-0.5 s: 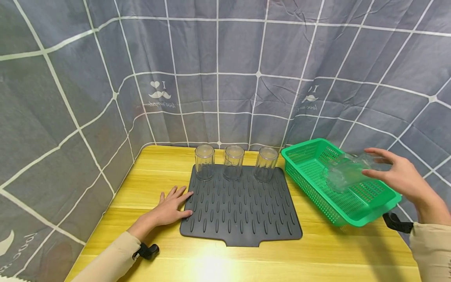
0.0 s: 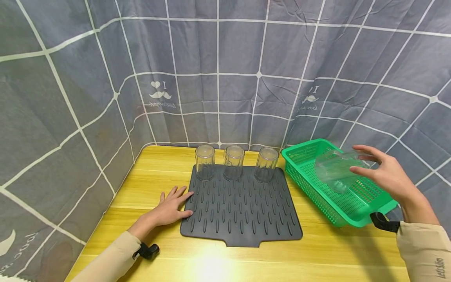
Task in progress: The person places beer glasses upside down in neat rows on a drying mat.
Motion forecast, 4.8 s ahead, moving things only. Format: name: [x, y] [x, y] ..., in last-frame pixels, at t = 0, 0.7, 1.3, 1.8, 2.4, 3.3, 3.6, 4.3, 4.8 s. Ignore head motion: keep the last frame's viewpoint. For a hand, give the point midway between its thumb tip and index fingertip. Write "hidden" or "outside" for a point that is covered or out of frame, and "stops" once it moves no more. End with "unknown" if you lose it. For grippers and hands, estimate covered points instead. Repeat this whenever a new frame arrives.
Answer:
clear glass beer mug: [339, 167] [316, 166] [303, 169] [287, 175] [272, 181] [257, 184] [253, 185] [245, 186] [239, 188]
right hand: [350, 157] [332, 157] [317, 161] [301, 166] [286, 172] [270, 176] [267, 176] [258, 178] [253, 180]

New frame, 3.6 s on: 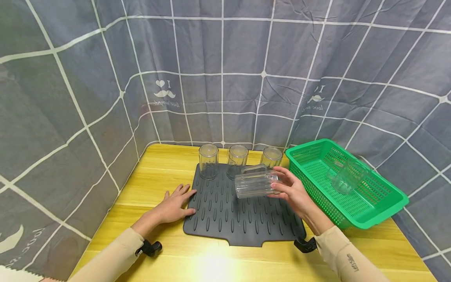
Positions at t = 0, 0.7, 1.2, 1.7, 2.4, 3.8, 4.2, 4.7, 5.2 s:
clear glass beer mug: [256, 185] [248, 186] [242, 188] [240, 188] [235, 188] [206, 184] [200, 185] stops
left hand: [193, 200] [202, 187] [218, 185] [222, 187] [218, 186] [196, 177] [195, 176] [197, 174] [203, 175]
right hand: [270, 176] [262, 178] [256, 180] [254, 181] [254, 178] [302, 165] [314, 160] [326, 156] [334, 155]

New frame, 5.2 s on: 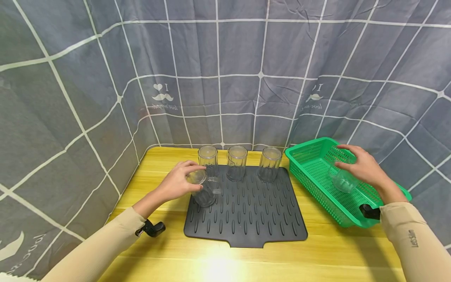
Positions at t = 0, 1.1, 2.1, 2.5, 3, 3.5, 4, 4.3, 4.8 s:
left hand: [202, 177] [208, 178] [209, 177] [201, 178] [194, 180] [190, 187] [190, 195] [191, 200] [192, 203]
right hand: [333, 154] [347, 157] [347, 162] [347, 162] [347, 162] [350, 162] [352, 162] [353, 161] [353, 156]

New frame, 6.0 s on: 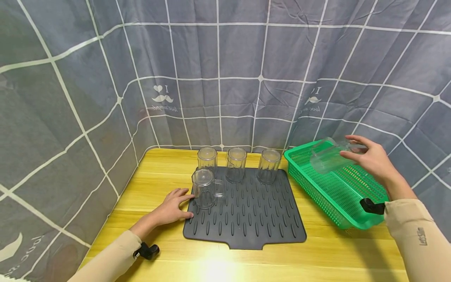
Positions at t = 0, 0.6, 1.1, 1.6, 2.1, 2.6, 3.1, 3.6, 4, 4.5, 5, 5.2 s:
clear glass beer mug: [335, 157] [323, 156] [311, 160] [301, 165] [291, 172] [281, 178] [276, 181] [272, 183] [269, 185] [266, 186] [261, 184] [260, 183]
right hand: [339, 143] [333, 144] [325, 147] [315, 153] [304, 159] [296, 165] [289, 170] [286, 173] [283, 174] [280, 176] [276, 175] [275, 174]

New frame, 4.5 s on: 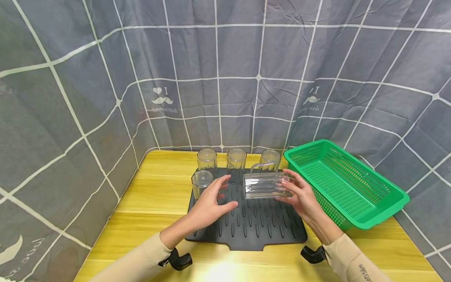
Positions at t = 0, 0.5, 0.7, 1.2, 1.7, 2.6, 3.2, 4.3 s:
clear glass beer mug: [265, 186] [260, 184] [259, 183] [257, 182] [255, 180] [248, 182] [247, 186] hidden
left hand: [233, 189] [240, 181] [241, 181] [243, 179] [244, 176] [244, 173] [248, 179] unknown
right hand: [280, 176] [275, 174] [274, 174] [273, 174] [271, 174] [270, 185] [272, 192] unknown

